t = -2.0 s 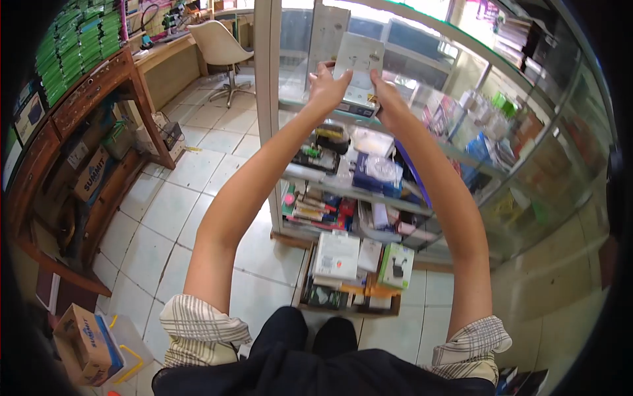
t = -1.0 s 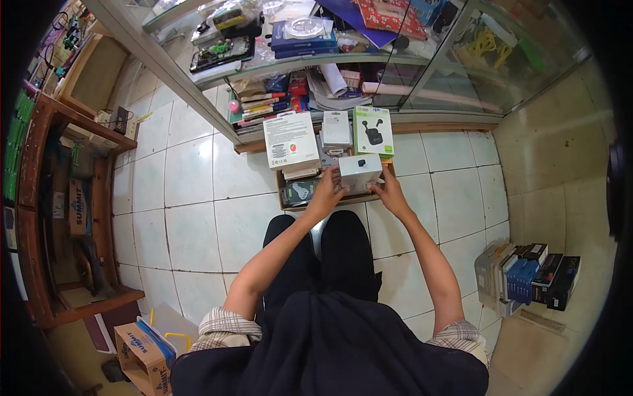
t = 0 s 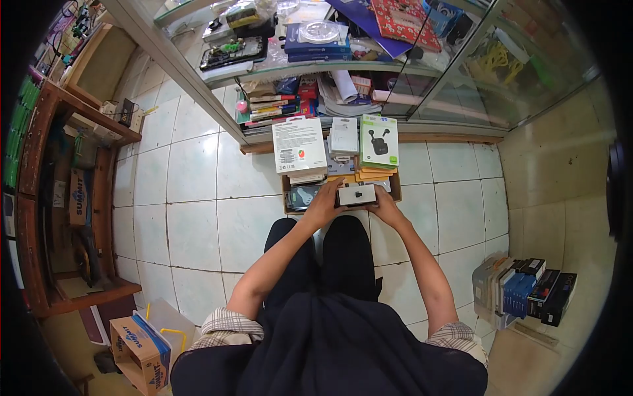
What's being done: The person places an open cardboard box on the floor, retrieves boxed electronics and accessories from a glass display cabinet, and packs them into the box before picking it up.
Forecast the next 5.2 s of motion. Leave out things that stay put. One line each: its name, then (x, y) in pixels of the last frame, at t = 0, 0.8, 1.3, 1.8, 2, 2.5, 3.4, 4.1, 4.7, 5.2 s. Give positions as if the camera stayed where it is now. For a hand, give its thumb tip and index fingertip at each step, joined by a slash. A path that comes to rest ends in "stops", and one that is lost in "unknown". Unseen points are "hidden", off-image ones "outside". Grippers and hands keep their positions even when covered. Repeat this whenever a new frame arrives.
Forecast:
white earbuds box with yellow label: outside outside outside outside outside outside (297, 140) (291, 134) stops
left hand: (344, 208)/(341, 179) (268, 95)/(245, 48) outside outside outside outside (273, 134)/(260, 116) (277, 115)/(249, 95) outside outside
right hand: (365, 209)/(368, 183) (306, 100)/(300, 34) outside outside outside outside (321, 144)/(324, 128) (316, 129)/(335, 107) outside outside

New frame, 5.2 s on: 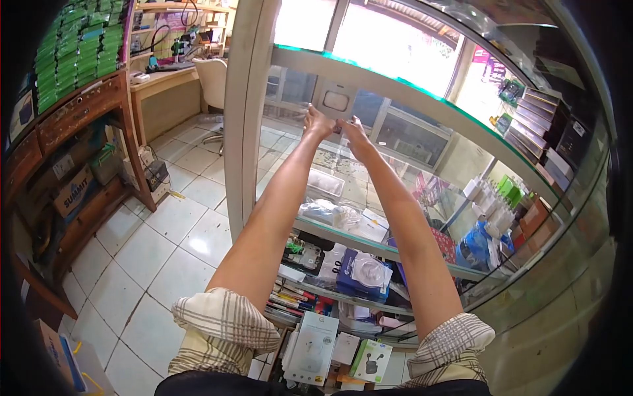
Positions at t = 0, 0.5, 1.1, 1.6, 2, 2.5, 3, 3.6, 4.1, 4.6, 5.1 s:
white earbuds box with yellow label: (314, 347) (314, 347) (314, 347) (314, 347) (314, 347) (314, 347) (314, 347) (314, 347) (312, 349) (334, 366) outside
gray earbuds case box: (335, 103) (352, 107) (389, 261) (394, 367) (379, 356) (374, 356) (375, 358) (375, 358) (375, 359) (388, 379) outside
open cardboard box of accessories: (334, 372) (334, 372) (334, 372) (334, 372) (334, 372) (334, 372) (334, 372) (325, 369) (324, 372) (334, 386) outside
left hand: (335, 122)/(307, 104) (338, 122)/(326, 99) (375, 265)/(358, 228) (380, 381)/(373, 354) (367, 370)/(361, 350) (372, 363)/(360, 344) outside/(344, 387) (278, 358)/(275, 346) (276, 358)/(277, 348) (291, 367)/(291, 366) (340, 394)/(337, 393)
right hand: (338, 117)/(351, 115) (347, 126)/(353, 120) (403, 264)/(392, 262) (396, 378)/(398, 368) (376, 370)/(389, 361) (378, 361)/(386, 349) (409, 365)/(407, 357) (365, 392)/(376, 378) (367, 395)/(376, 382) outside outside

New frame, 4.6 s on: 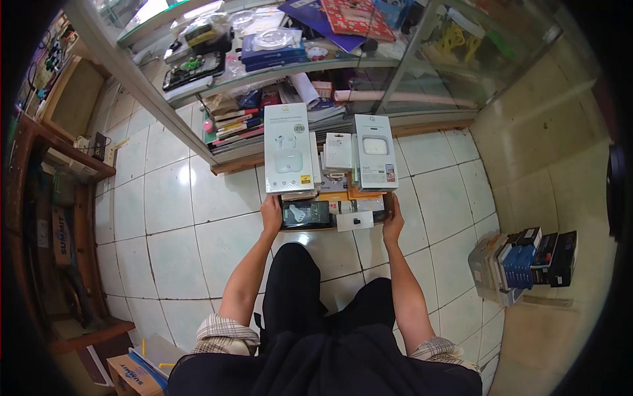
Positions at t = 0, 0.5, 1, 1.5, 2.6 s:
white earbuds box: (355, 221) (411, 250) (458, 262) (467, 256) (491, 217)
white earbuds box with yellow label: (288, 148) (399, 170) (484, 196) (497, 192) (526, 160)
gray earbuds case box: (375, 151) (450, 197) (502, 230) (508, 230) (525, 208)
open cardboard box of accessories: (331, 193) (396, 215) (450, 231) (460, 230) (487, 202)
left hand: (275, 193)/(276, 194) (343, 200)/(341, 202) (415, 205)/(414, 203) (432, 196)/(430, 196) (474, 162)/(476, 157)
right hand: (392, 214)/(396, 194) (435, 249)/(444, 236) (468, 270)/(478, 260) (473, 270)/(483, 262) (489, 245)/(497, 242)

